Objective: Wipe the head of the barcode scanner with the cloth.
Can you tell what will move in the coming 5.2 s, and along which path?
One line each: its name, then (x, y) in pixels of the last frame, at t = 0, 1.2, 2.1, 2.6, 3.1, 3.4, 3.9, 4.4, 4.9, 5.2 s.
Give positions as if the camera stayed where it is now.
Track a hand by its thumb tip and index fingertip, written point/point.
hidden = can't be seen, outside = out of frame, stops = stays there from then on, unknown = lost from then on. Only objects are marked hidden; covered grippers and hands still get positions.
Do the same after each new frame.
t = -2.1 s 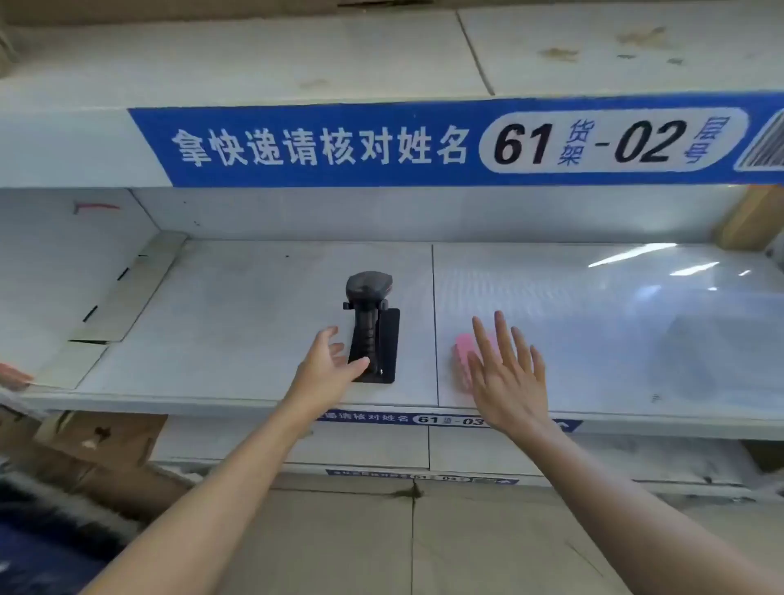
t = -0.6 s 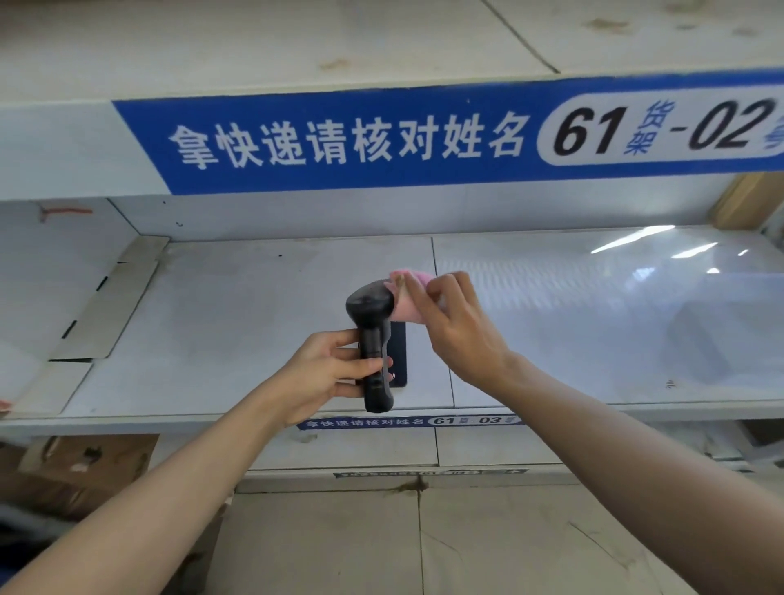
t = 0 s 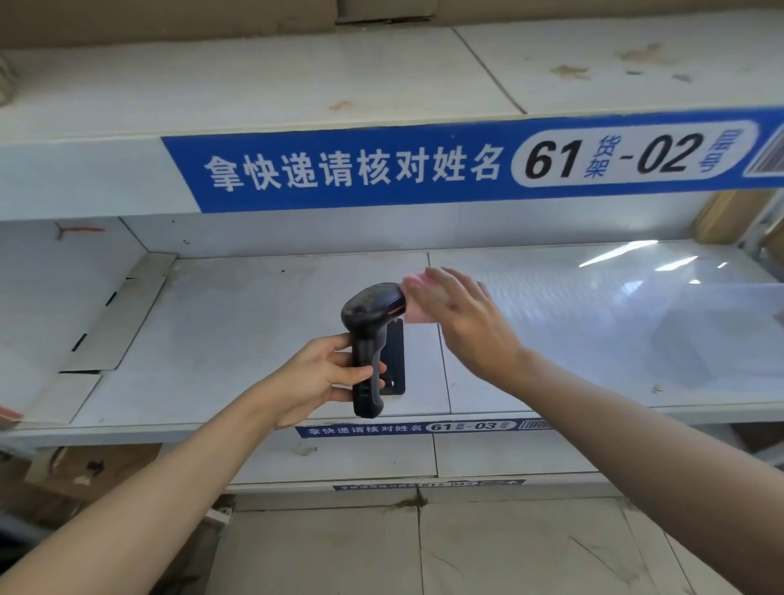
black and orange barcode scanner: (368, 339) (382, 338) (381, 344) (385, 348) (376, 347) (379, 352) (385, 357) (375, 359) (360, 351) (367, 345)
pink cloth: (419, 299) (444, 291) (407, 311) (403, 338) (406, 335) (406, 310) (417, 300) (406, 331) (396, 351) (419, 310)
left hand: (368, 373)/(380, 347) (371, 381)/(390, 344) (379, 379)/(395, 345) (374, 379)/(393, 360) (366, 378)/(395, 356) (364, 380)/(391, 345) (359, 380)/(387, 338) (343, 366)/(375, 325) (299, 368)/(349, 326) (292, 371)/(341, 320)
right hand: (454, 308)/(419, 276) (483, 310)/(441, 266) (421, 316)/(409, 274) (428, 336)/(394, 326) (433, 338)/(395, 329) (447, 308)/(398, 300) (460, 306)/(405, 291) (445, 330)/(400, 326) (417, 361)/(388, 347) (434, 325)/(404, 308)

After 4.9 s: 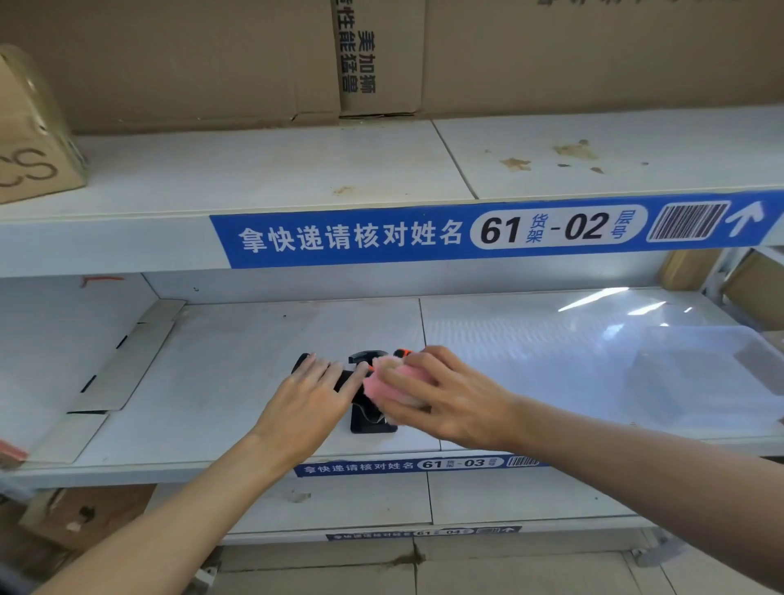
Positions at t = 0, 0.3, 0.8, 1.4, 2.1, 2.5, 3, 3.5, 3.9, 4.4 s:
black and orange barcode scanner: (355, 386) (361, 381) (353, 378) (351, 380) (374, 397) (374, 398) (383, 388) (373, 372) (382, 373) (373, 368)
pink cloth: (386, 384) (406, 348) (393, 365) (390, 372) (409, 376) (412, 365) (432, 343) (428, 352) (414, 331) (393, 352)
left hand: (300, 403)/(345, 364) (293, 405)/(338, 359) (299, 382)/(346, 353) (318, 359)/(357, 346) (343, 376)/(363, 370) (338, 380)/(358, 362) (333, 385)/(356, 364) (347, 394)/(356, 365) (359, 394)/(369, 361) (370, 398)/(377, 382)
right hand: (405, 393)/(379, 381) (420, 362)/(394, 347) (409, 368)/(387, 360) (418, 370)/(375, 375) (408, 374)/(397, 376) (425, 370)/(401, 359) (443, 348)/(418, 341) (452, 360)/(413, 350) (438, 343)/(404, 323) (411, 360)/(385, 352)

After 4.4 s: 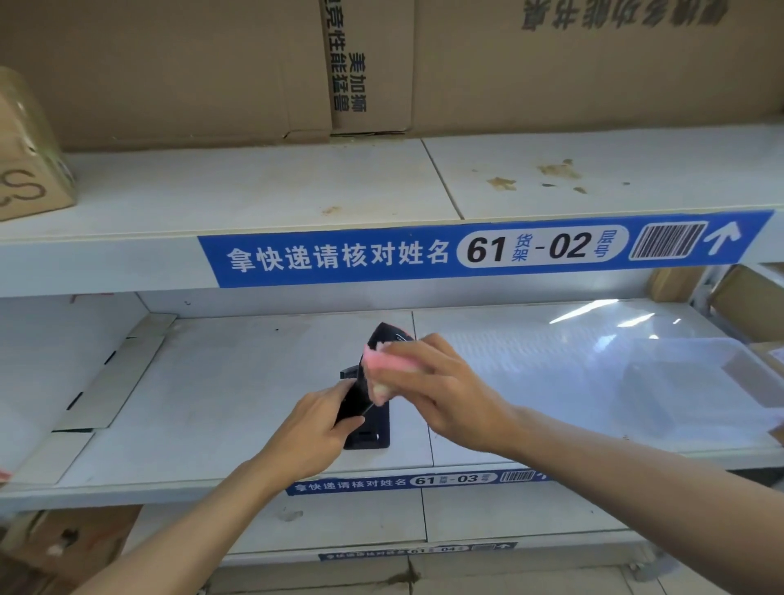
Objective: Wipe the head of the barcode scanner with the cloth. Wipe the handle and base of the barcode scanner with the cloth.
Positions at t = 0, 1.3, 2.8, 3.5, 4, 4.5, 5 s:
black and orange barcode scanner: (364, 384) (368, 366) (372, 367) (367, 367) (373, 368) (376, 369) (381, 370)
pink cloth: (383, 368) (421, 316) (407, 338) (408, 309) (399, 303) (411, 303) (416, 303)
left hand: (361, 415)/(368, 398) (372, 393)/(389, 379) (369, 386)/(389, 377) (365, 395)/(383, 374) (370, 398)/(388, 379) (381, 402)/(391, 379) (388, 407)/(393, 381)
right hand: (401, 377)/(375, 368) (460, 327)/(411, 314) (434, 342)/(398, 345) (422, 321)/(396, 305) (410, 318)/(387, 308) (429, 314)/(398, 308) (420, 321)/(405, 306)

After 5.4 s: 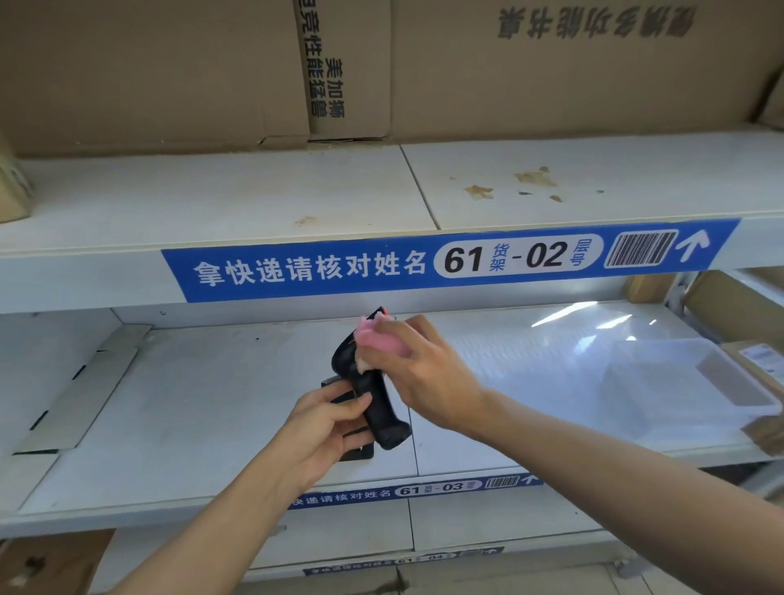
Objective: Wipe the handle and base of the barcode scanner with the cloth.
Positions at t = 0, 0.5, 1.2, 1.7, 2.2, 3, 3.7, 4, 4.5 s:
black and orange barcode scanner: (366, 382) (349, 366) (338, 377) (351, 371) (358, 375) (359, 369) (352, 380) (347, 380) (357, 377)
pink cloth: (376, 341) (359, 391) (370, 394) (375, 388) (368, 350) (387, 310) (364, 353) (365, 335) (367, 332)
left hand: (373, 405)/(378, 389) (355, 405)/(365, 377) (346, 390)/(357, 385) (354, 384)/(377, 370) (379, 405)/(382, 384) (373, 397)/(381, 386) (367, 406)/(388, 380) (369, 413)/(375, 377) (364, 403)/(372, 379)
right hand: (389, 354)/(365, 354) (372, 403)/(354, 394) (401, 391)/(369, 401) (397, 393)/(364, 390) (403, 354)/(363, 354) (408, 307)/(378, 304) (384, 363)/(353, 357) (380, 352)/(354, 346) (377, 343)/(352, 334)

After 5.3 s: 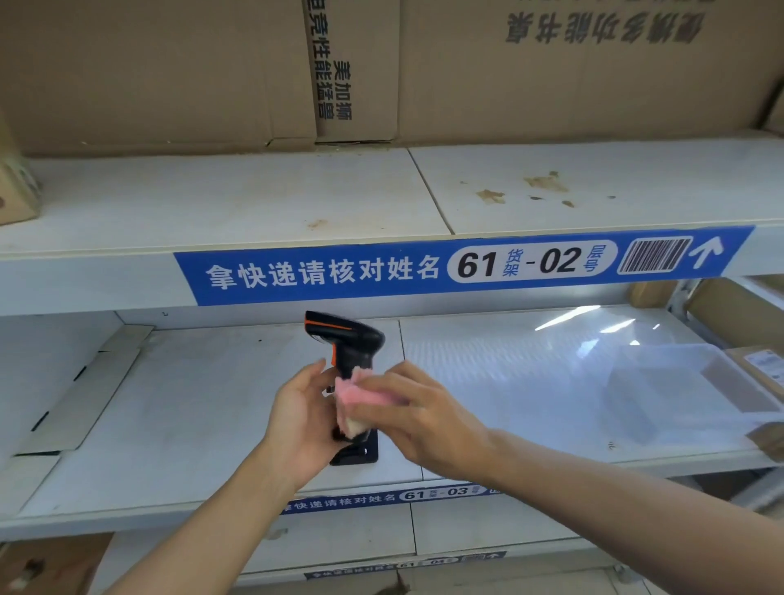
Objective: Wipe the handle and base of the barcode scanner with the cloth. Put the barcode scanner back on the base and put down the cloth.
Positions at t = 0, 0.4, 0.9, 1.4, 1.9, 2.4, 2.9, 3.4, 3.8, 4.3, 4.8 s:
black and orange barcode scanner: (352, 366) (352, 373) (351, 383) (355, 376) (349, 367) (354, 368) (363, 374) (372, 373) (377, 371) (362, 387) (349, 398)
pink cloth: (358, 400) (381, 327) (375, 358) (353, 423) (363, 367) (371, 368) (381, 355) (406, 332) (409, 335) (434, 401) (459, 402)
left hand: (333, 360)/(366, 368) (359, 367)/(372, 371) (348, 371)/(366, 374) (345, 366)/(370, 378) (350, 354)/(369, 347) (352, 367)/(371, 362) (356, 372)/(377, 370) (363, 365)/(386, 367) (369, 364)/(391, 368) (366, 387)/(365, 383) (357, 400)/(345, 388)
right hand: (373, 409)/(348, 403) (394, 341)/(370, 319) (399, 362)/(363, 357) (379, 427)/(347, 434) (378, 382)/(352, 371) (382, 383)/(363, 375) (391, 374)/(375, 356) (418, 343)/(393, 330) (423, 347)/(398, 339) (438, 410)/(426, 410) (463, 417)/(449, 412)

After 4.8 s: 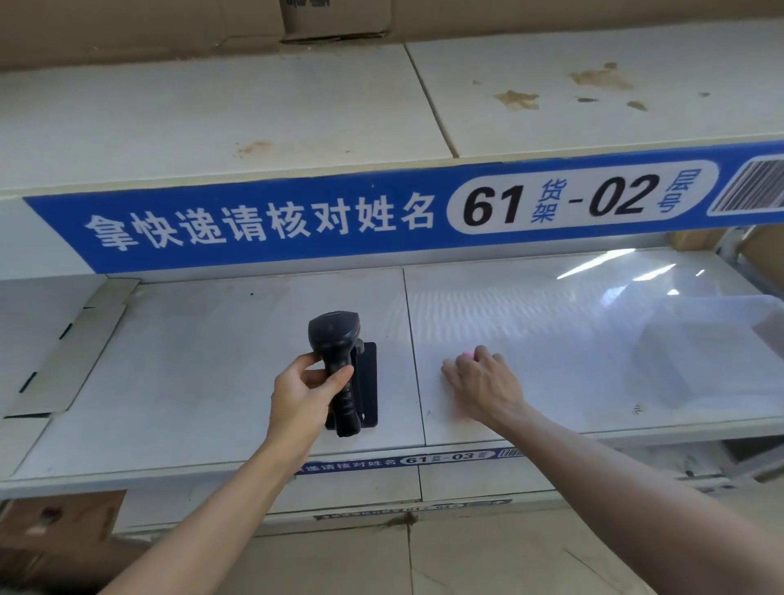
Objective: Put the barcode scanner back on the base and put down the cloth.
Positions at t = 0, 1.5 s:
left hand: (348, 367)/(334, 354) (347, 364)/(282, 320)
right hand: (471, 379)/(456, 373) (446, 372)/(455, 361)

